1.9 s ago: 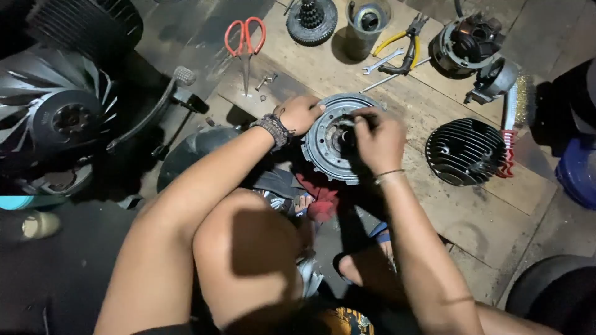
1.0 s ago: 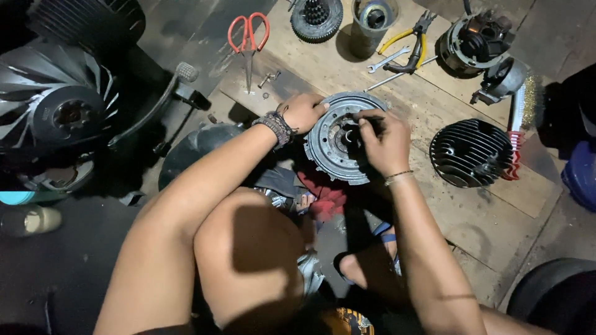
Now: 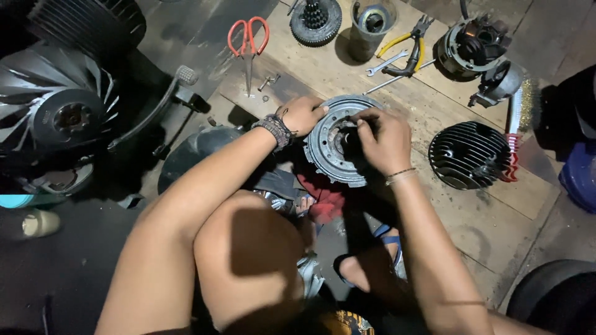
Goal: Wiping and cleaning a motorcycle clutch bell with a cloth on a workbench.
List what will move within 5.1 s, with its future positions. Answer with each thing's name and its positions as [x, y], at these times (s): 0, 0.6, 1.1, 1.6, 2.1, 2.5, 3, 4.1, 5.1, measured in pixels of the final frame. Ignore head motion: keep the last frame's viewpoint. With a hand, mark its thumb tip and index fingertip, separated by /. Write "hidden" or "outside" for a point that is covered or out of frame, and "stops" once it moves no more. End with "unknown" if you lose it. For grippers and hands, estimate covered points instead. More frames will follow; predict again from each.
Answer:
left hand: [326, 107]/[326, 105] [329, 108]/[325, 104] [329, 106]/[328, 102] [329, 106]/[327, 107] [323, 120]/[317, 116] [320, 123]/[315, 118] [321, 123]/[316, 117] [324, 115]/[326, 99] [314, 114]/[319, 107]
right hand: [359, 120]/[353, 116] [355, 158]/[345, 151] [350, 165]/[344, 157] [346, 162]/[339, 156] [353, 171]/[346, 166] [354, 169]/[346, 166] [360, 169]/[353, 164] [346, 158]/[342, 156] [341, 165]/[339, 164]

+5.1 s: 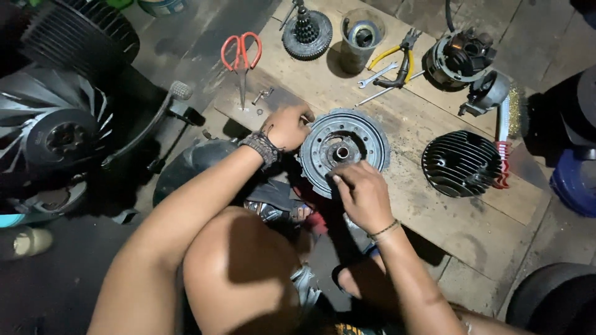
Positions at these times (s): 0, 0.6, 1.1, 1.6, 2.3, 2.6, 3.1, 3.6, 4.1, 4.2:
left hand: [306, 127]/[311, 120] [313, 123]/[317, 116] [314, 121]/[316, 111] [313, 125]/[312, 116] [306, 126]/[312, 116] [309, 123]/[317, 110] [313, 120]/[319, 107] [313, 120]/[320, 108] [312, 122]/[311, 109] [312, 121]/[306, 111]
right hand: [334, 178]/[332, 177] [336, 178]/[335, 177] [337, 178]/[335, 176] [331, 174]/[331, 170] [330, 162]/[325, 159] [331, 166]/[322, 159] [336, 150]/[328, 144] [335, 161]/[330, 158] [336, 162]/[331, 158] [338, 169]/[331, 164]

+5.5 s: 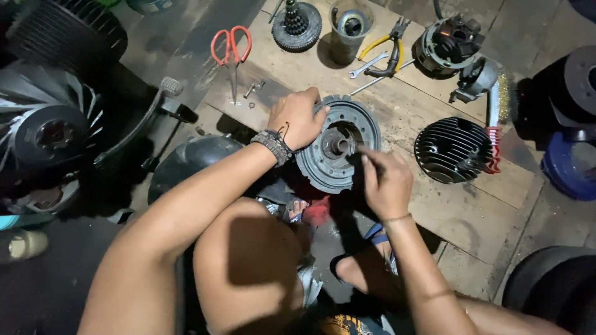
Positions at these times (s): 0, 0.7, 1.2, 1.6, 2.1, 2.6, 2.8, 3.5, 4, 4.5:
round grey metal clutch bell: [337, 144] [340, 146] [335, 146] [332, 144] [331, 145] stops
thin metal scraper blade: [351, 148] [353, 155] [357, 154] [367, 150] [350, 147] [344, 150] [350, 142] [340, 117] [349, 140] [393, 184]
left hand: [324, 107]/[317, 106] [324, 110]/[314, 109] [315, 111]/[306, 114] [310, 112]/[302, 116] [308, 109]/[300, 116] stops
right hand: [367, 160]/[361, 153] [365, 162]/[359, 152] [371, 154]/[365, 147] [383, 149]/[376, 140] [361, 152]/[354, 144] [355, 154]/[350, 148] [361, 142]/[355, 136] [350, 119]/[346, 113] [361, 146]/[355, 138] [411, 167]/[412, 157]

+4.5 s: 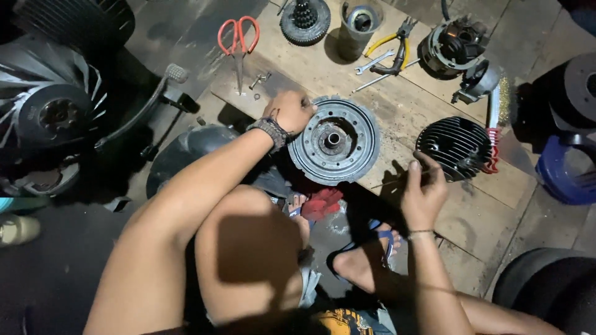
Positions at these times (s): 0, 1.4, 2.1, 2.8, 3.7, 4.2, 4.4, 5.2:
red cloth rag: [322, 203] [327, 209] [413, 197] [359, 163] [359, 172] [356, 142] [355, 154] [406, 186]
thin metal scraper blade: [396, 180] [396, 121] stops
left hand: [311, 106]/[304, 113] [304, 202]/[309, 195] [326, 97]/[310, 82] [313, 105]/[306, 115] [311, 112]/[303, 122] [312, 114]/[297, 132] [314, 114]/[290, 119] [328, 129]/[301, 132]
right hand: [414, 163]/[416, 153] [343, 213]/[343, 212] [437, 186]/[437, 172] [304, 159]/[319, 158] [308, 154]/[315, 159] [333, 161]/[344, 172] [305, 169]/[327, 165] [467, 175]/[452, 174]

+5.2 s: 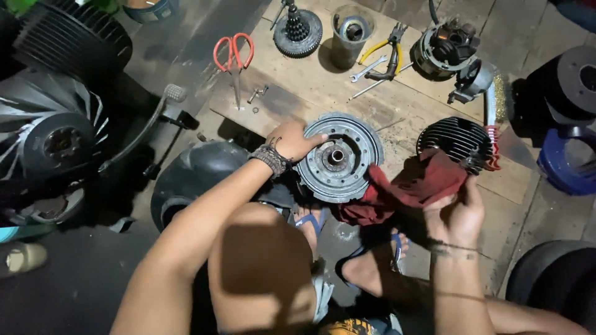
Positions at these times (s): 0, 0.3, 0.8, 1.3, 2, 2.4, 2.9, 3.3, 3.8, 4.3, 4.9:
round grey metal clutch bell: [338, 157] [339, 158] [356, 146] [376, 145] [363, 151] [365, 150] [362, 152] [367, 151] [365, 150] [372, 150] [379, 150]
red cloth rag: [410, 189] [403, 201] [382, 203] [360, 186] [381, 164] [368, 195] [367, 212] [366, 178] [376, 212] [338, 223] [330, 224]
left hand: [328, 138]/[301, 142] [328, 138]/[306, 136] [360, 122]/[341, 117] [386, 128]/[375, 116] [369, 132]/[355, 124] [372, 133]/[357, 125] [369, 135]/[356, 125] [376, 137]/[362, 127] [372, 136]/[362, 123] [381, 142]/[371, 131] [388, 146]/[379, 129]
right hand: [469, 174]/[455, 174] [463, 193]/[446, 191] [378, 216]/[394, 192] [338, 201]/[345, 162] [364, 190]/[365, 155] [372, 195]/[372, 151] [387, 200]/[386, 159] [352, 197]/[358, 169] [414, 177]/[411, 176] [323, 205]/[337, 167] [336, 208]/[350, 171]

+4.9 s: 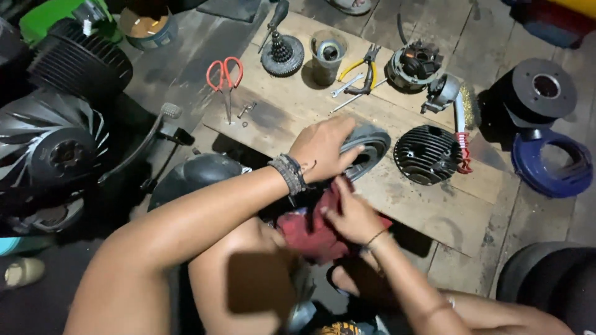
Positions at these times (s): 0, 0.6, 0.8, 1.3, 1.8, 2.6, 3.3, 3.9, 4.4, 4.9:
round grey metal clutch bell: [357, 154] [373, 156] [349, 171] [343, 171] [339, 172] [359, 150] [327, 117] [323, 123] [326, 130] [326, 135]
red cloth rag: [317, 226] [355, 189] [326, 224] [361, 182] [353, 191] [366, 227] [360, 209] [352, 194] [360, 192] [374, 185]
left hand: [361, 148]/[352, 134] [373, 166]/[368, 142] [366, 143]/[356, 145] [366, 137]/[351, 143] [351, 134]/[341, 143] [364, 124]/[363, 115] [302, 84]/[312, 85] [293, 90]/[301, 93] [320, 95]/[317, 102] [326, 99]/[320, 108]
right hand: [321, 211]/[334, 176] [339, 199]/[359, 170] [315, 211]/[327, 180] [355, 213]/[353, 171] [329, 217]/[335, 184] [402, 205]/[404, 192] [363, 157]/[386, 130] [371, 143]/[369, 148] [389, 136]/[390, 144] [417, 147]/[402, 148]

